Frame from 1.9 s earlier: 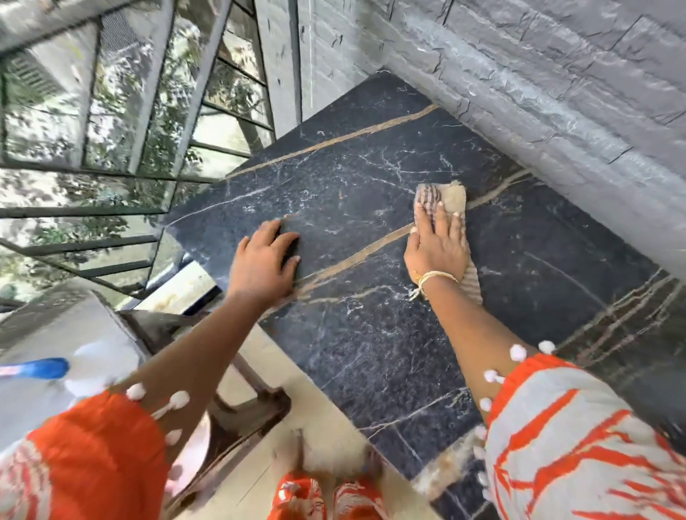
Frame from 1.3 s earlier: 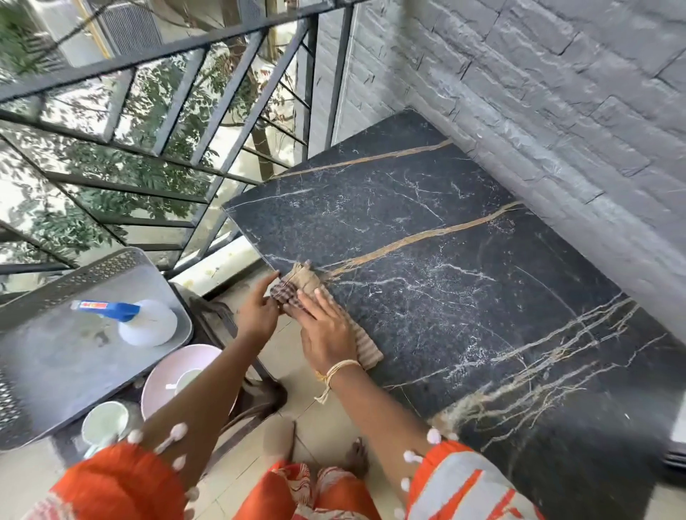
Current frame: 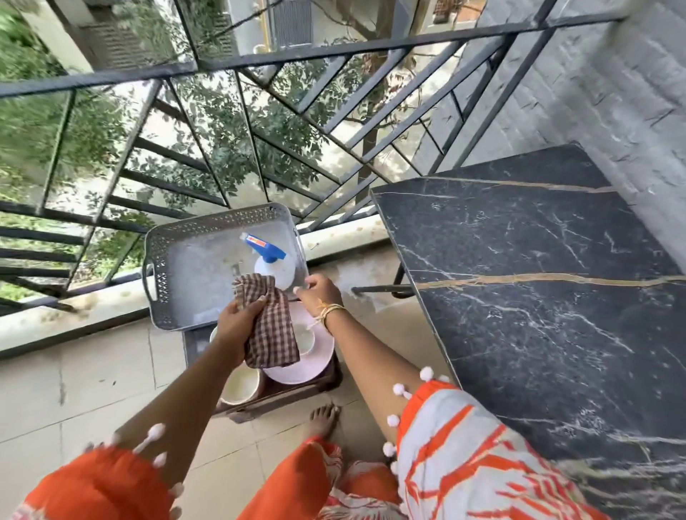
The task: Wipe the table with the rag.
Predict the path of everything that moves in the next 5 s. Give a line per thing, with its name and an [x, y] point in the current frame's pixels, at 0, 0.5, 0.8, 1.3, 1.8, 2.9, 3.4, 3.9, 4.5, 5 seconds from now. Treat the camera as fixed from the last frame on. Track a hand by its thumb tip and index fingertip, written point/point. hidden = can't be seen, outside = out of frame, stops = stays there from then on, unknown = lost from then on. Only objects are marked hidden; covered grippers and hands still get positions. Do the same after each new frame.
brown checkered rag: [268, 322] [241, 308] [262, 290] [399, 304] [501, 408] [507, 460] [575, 488] [626, 507] [652, 515] outside
white spray bottle with blue nozzle: [272, 265] [270, 265] [309, 260] [469, 344] [626, 493] outside outside outside outside outside
left hand: [266, 300]/[263, 300] [252, 292]/[242, 286] [275, 275]/[267, 267] [405, 291]/[401, 280] [514, 387]/[500, 374] [515, 431]/[503, 430] [582, 460]/[574, 463] [635, 480]/[620, 476] [662, 491]/[643, 483] [627, 506]/[613, 502]
right hand: [293, 291]/[299, 283] [264, 266]/[274, 256] [306, 248]/[314, 247] [485, 299]/[479, 302] [620, 423]/[623, 426] outside outside outside outside outside

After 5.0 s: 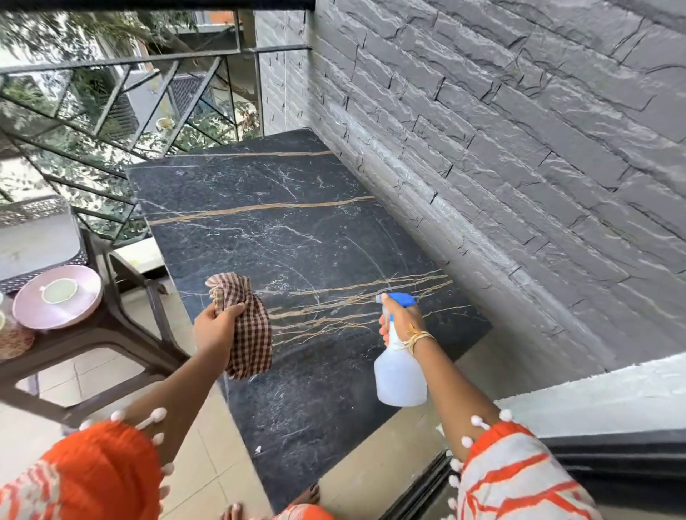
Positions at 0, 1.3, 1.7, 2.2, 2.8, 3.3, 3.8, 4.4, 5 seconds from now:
brown checkered rag: [245, 326] [182, 409] [191, 389] [208, 355] [260, 341] [226, 369] [152, 429] [64, 396] outside
white spray bottle with blue nozzle: [399, 359] [346, 435] [372, 416] [391, 393] [462, 388] [409, 454] [349, 507] [203, 390] [67, 250]
left hand: [237, 305]/[234, 308] [182, 380]/[172, 381] [183, 362]/[176, 366] [199, 329]/[193, 341] [256, 322]/[251, 330] [219, 347]/[212, 348] [142, 405]/[144, 403] [49, 371]/[50, 369] outside
right hand: [375, 296]/[373, 315] [319, 364]/[318, 383] [367, 345]/[357, 360] [384, 328]/[382, 349] [474, 328]/[466, 346] [395, 383]/[386, 388] [312, 431]/[306, 443] [148, 334]/[157, 342] [23, 211]/[28, 215]

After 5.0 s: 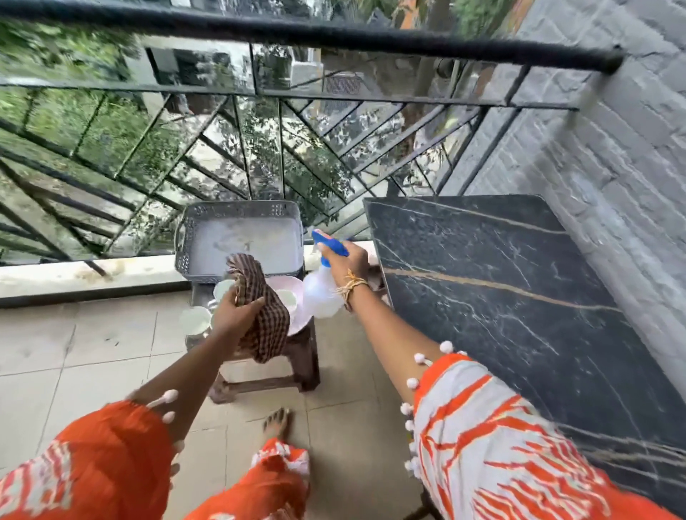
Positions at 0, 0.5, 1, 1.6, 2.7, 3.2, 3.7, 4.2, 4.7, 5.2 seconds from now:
brown checkered rag: [262, 307] [248, 270] [249, 283] [396, 361] [499, 355] [454, 360] [524, 355] [446, 379] [493, 362] [642, 366]
white spray bottle with blue nozzle: [324, 283] [275, 236] [271, 243] stops
left hand: [263, 296]/[249, 283] [246, 273]/[240, 262] [250, 280]/[248, 274] [401, 359]/[404, 361] [436, 345]/[439, 320] [428, 342]/[436, 320] [430, 342]/[437, 321] [433, 342]/[440, 319] [461, 336]/[456, 315] [509, 347]/[501, 319]
right hand: [319, 246]/[321, 252] [274, 219]/[281, 217] [275, 249]/[289, 250] [420, 347]/[418, 345] [495, 373]/[511, 349] [445, 385]/[445, 358] [506, 367]/[514, 348] [465, 399]/[454, 375] [495, 387]/[491, 360] [633, 376]/[635, 360]

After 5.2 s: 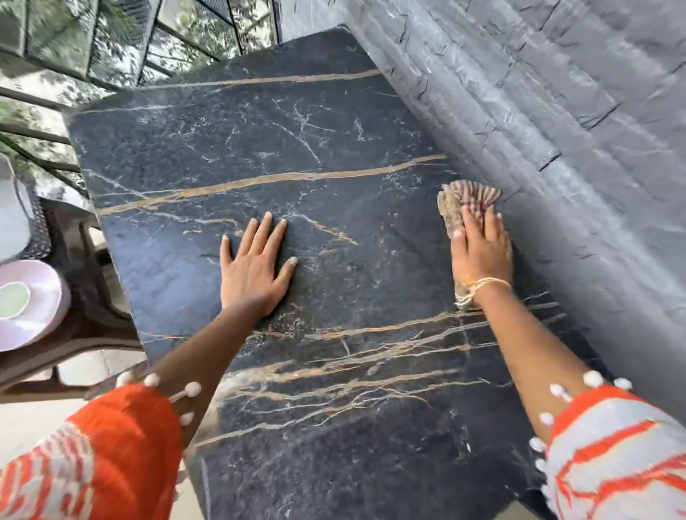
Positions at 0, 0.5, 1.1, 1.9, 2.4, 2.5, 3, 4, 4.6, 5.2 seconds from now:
brown checkered rag: [466, 220] [355, 232] [338, 283] [442, 275] [214, 317] [188, 329] [365, 305] [320, 362] [249, 420] [502, 317]
left hand: [290, 259]/[279, 223] [289, 254]/[280, 219] [288, 254]/[280, 221] [289, 257]/[281, 225] [150, 302]/[160, 271] [145, 314]/[156, 281] [148, 349]/[141, 317] [160, 392]/[139, 353] [212, 394]/[199, 349] [391, 433]/[376, 344]
right hand: [455, 237]/[463, 215] [365, 255]/[357, 231] [338, 316]/[337, 283] [419, 293]/[440, 269] [197, 358]/[209, 320] [182, 371]/[189, 333] [349, 327]/[364, 297] [311, 394]/[322, 356] [279, 458]/[264, 422] [506, 348]/[508, 315]

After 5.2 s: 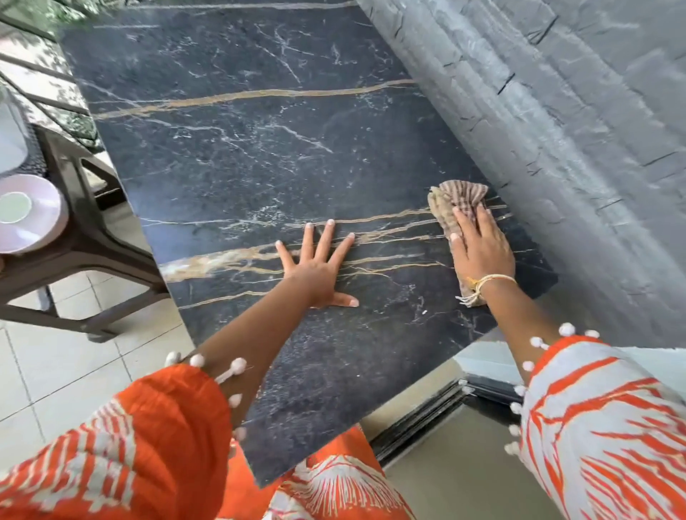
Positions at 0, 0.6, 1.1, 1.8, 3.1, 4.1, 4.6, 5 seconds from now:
brown checkered rag: [459, 214] [400, 276] [521, 244] [411, 294] [428, 275] [440, 154] [490, 218] [470, 245]
left hand: [361, 302]/[349, 233] [364, 302]/[350, 234] [365, 302]/[350, 234] [298, 308]/[298, 263] [247, 315]/[238, 282] [365, 253]/[344, 215] [364, 252]/[343, 215] [331, 265]/[327, 235]
right hand: [461, 239]/[464, 214] [395, 314]/[396, 283] [508, 263]/[518, 244] [382, 327]/[400, 300] [414, 297]/[434, 275] [431, 168]/[445, 149] [479, 236]/[498, 217] [442, 260]/[469, 246]

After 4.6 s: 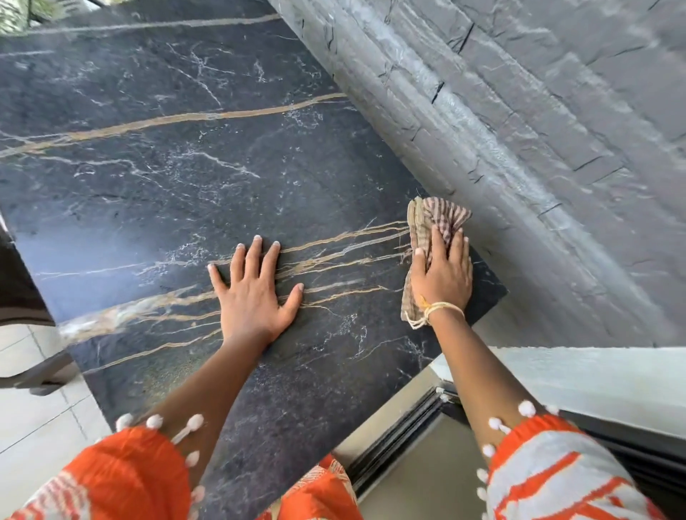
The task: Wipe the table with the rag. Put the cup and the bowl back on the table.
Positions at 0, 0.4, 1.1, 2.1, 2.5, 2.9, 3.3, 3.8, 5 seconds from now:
brown checkered rag: [432, 234] [410, 267] [125, 340] outside outside outside outside outside outside
left hand: [299, 285]/[273, 247] [260, 305]/[257, 270] [102, 378]/[110, 337] outside outside outside outside outside outside
right hand: [423, 254]/[441, 232] [385, 284]/[412, 266] [144, 370]/[150, 339] outside outside outside outside outside outside

